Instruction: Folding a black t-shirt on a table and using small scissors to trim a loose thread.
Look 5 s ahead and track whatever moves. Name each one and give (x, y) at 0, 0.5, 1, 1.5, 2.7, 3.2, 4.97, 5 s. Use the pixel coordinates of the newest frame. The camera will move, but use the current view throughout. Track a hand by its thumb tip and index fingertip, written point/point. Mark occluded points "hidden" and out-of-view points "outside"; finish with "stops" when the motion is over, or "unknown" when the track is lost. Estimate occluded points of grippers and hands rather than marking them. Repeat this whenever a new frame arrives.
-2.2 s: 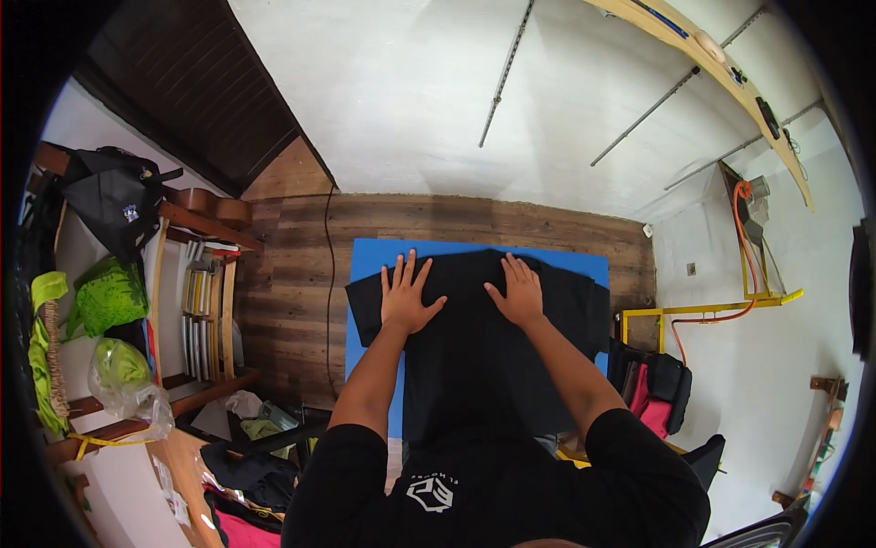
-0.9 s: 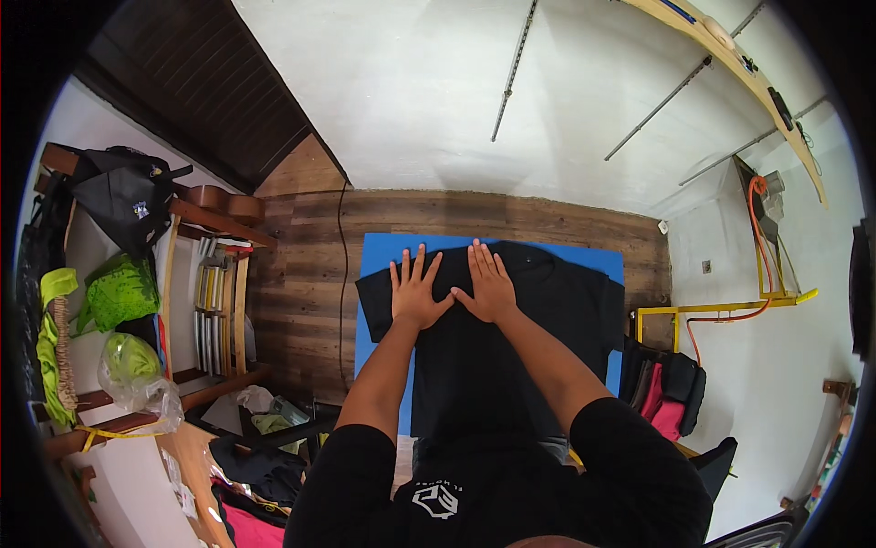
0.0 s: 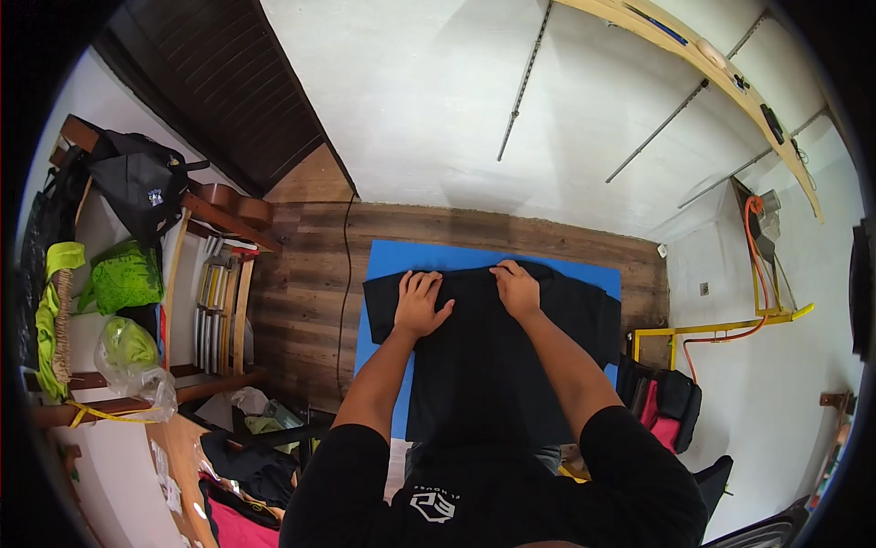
black t-shirt: (487, 349) (489, 352) (484, 353) (487, 349) (494, 363) (495, 365) (486, 360) (486, 360)
left hand: (452, 303)/(440, 277) (448, 305)/(446, 279) (444, 301)/(445, 278) (450, 300)/(446, 267) (428, 332)/(422, 286) unknown
right hand: (499, 278)/(493, 272) (454, 297)/(451, 269) (488, 290)/(494, 267) (462, 293)/(471, 260) (444, 340)/(475, 274) (443, 345)/(470, 274) (427, 327)/(455, 269) (421, 317)/(444, 269)

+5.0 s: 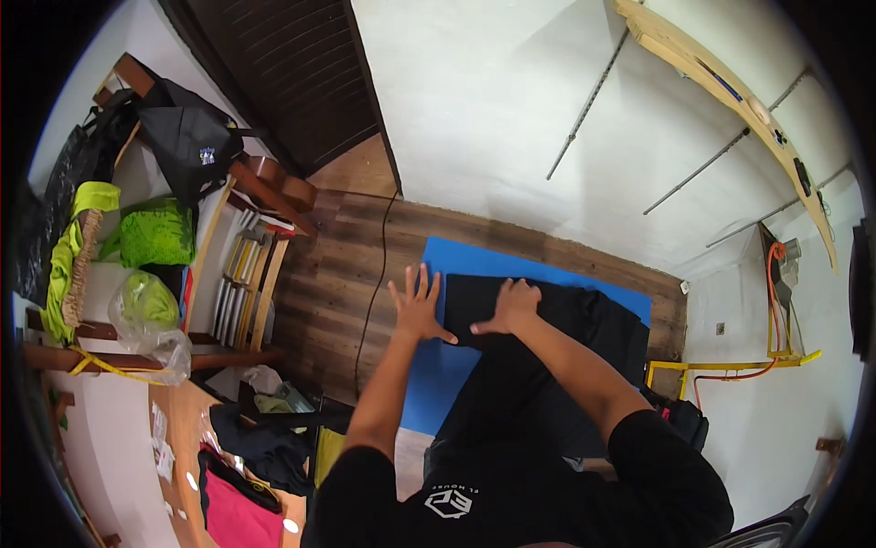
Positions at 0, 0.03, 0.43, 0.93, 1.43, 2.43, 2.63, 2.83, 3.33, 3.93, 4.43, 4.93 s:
left hand: (452, 343)/(441, 274) (453, 346)/(437, 282) (456, 339)/(442, 334) (469, 352)/(466, 344) (472, 349)/(471, 336) (464, 365)/(476, 337) (470, 348)/(480, 317) (475, 308)/(476, 278) (492, 328)/(486, 303) (503, 348)/(504, 320) (458, 314)/(435, 294) (505, 311)/(489, 275)
right hand: (476, 328)/(509, 276) (471, 317)/(498, 274) (461, 280)/(453, 271) (479, 282)/(476, 278) (484, 317)/(484, 287) (477, 349)/(490, 283) (477, 348)/(491, 283) (478, 349)/(490, 282) (484, 343)/(492, 281) (598, 376)/(618, 360) (597, 380)/(617, 362) (620, 344)/(638, 328)

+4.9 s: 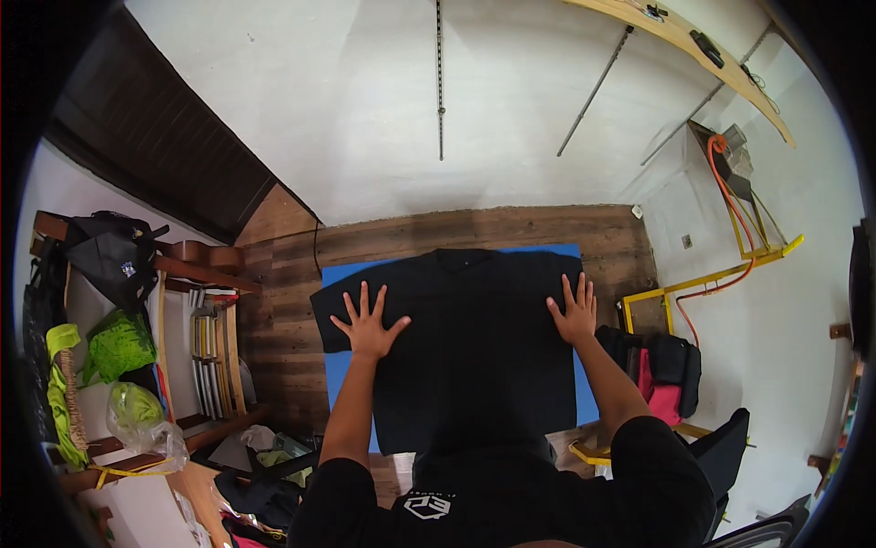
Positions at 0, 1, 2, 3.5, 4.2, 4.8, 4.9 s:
left hand: (406, 310)/(380, 280) (399, 257)/(379, 243) (444, 281)/(428, 257) (389, 419)/(371, 393) (415, 422)/(401, 394) (453, 413)/(450, 384) (429, 414)/(417, 385)
right hand: (549, 299)/(566, 274) (505, 245)/(516, 222) (460, 288)/(461, 260) (567, 407)/(580, 382) (545, 406)/(556, 380) (495, 403)/(496, 376) (529, 395)/(537, 369)

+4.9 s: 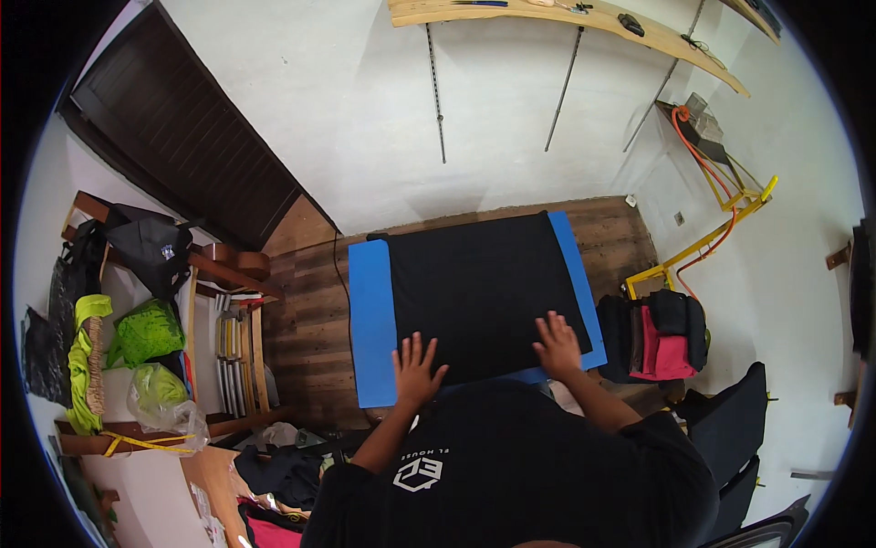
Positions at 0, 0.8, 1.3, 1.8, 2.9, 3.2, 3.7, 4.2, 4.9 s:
left hand: (445, 367)/(433, 340) (415, 314)/(399, 292) (427, 270)/(411, 249) (457, 263)/(443, 242) (403, 343)/(393, 347) (404, 357)/(389, 355) (500, 337)/(493, 331) (553, 335)/(540, 338) (533, 339)/(526, 332)
right hand: (535, 346)/(539, 320) (548, 287)/(557, 264) (502, 257)/(505, 234) (474, 267)/(479, 241) (581, 320)/(588, 325) (583, 329)/(581, 332) (561, 337)/(567, 336) (553, 343)/(566, 344) (546, 347)/(554, 334)

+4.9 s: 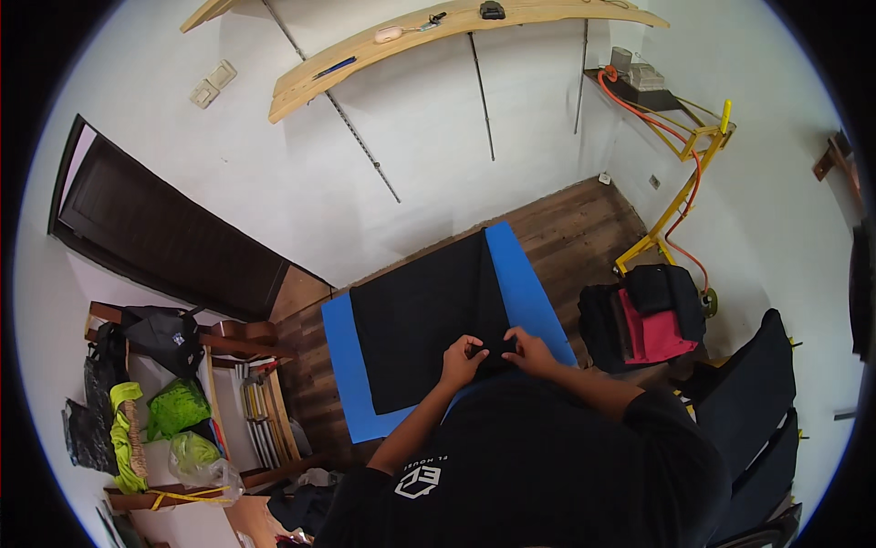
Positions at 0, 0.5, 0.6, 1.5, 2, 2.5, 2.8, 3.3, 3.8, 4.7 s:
left hand: (487, 352)/(479, 346) (471, 362)/(460, 351) (471, 363)/(458, 352) (468, 374)/(455, 362) (469, 377)/(454, 363) (472, 376)/(454, 360) (474, 380)/(453, 359) (418, 384)/(399, 382) (385, 394)/(378, 395) (377, 395)/(379, 401)
right hand: (504, 357)/(511, 341) (493, 373)/(492, 356) (488, 374)/(485, 356) (482, 272)/(473, 254) (479, 264)/(472, 245) (481, 349)/(467, 332) (478, 382)/(463, 368) (475, 376)/(464, 367) (509, 359)/(507, 354) (553, 341)/(555, 332)

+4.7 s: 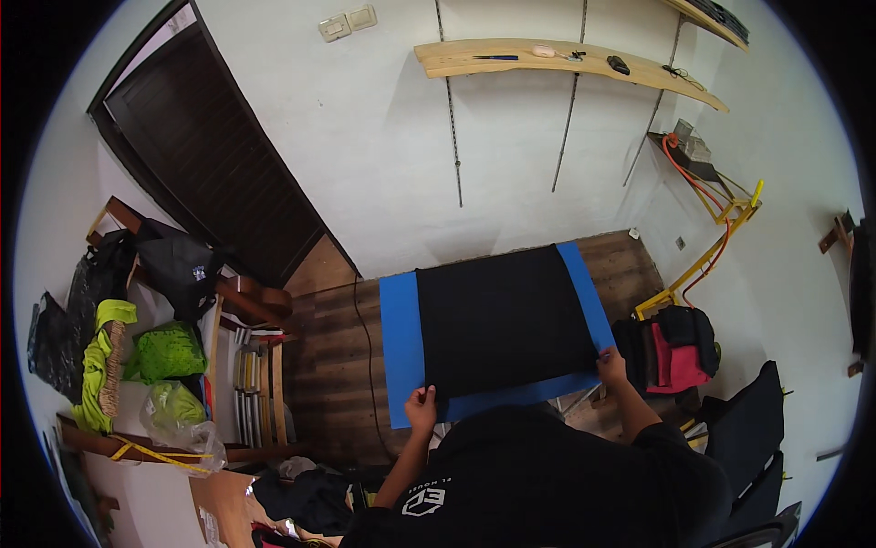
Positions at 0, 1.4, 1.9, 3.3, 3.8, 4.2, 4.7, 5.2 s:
black t-shirt: (502, 322) (508, 322) (508, 322) (509, 318) (512, 317) (501, 325) (501, 322) (521, 265)
left hand: (431, 385)/(430, 393) (441, 293)/(427, 280) (457, 313)/(444, 293) (517, 382)/(518, 364) (467, 356)/(476, 365) (439, 378)/(441, 379) (430, 366)/(434, 381) (400, 291)/(410, 296)
right hand: (598, 360)/(601, 353) (518, 358)/(517, 363) (516, 363)/(515, 366) (519, 366)/(514, 365) (508, 365)/(505, 358) (510, 362)/(510, 351) (582, 344)/(587, 347) (616, 231)/(613, 238)

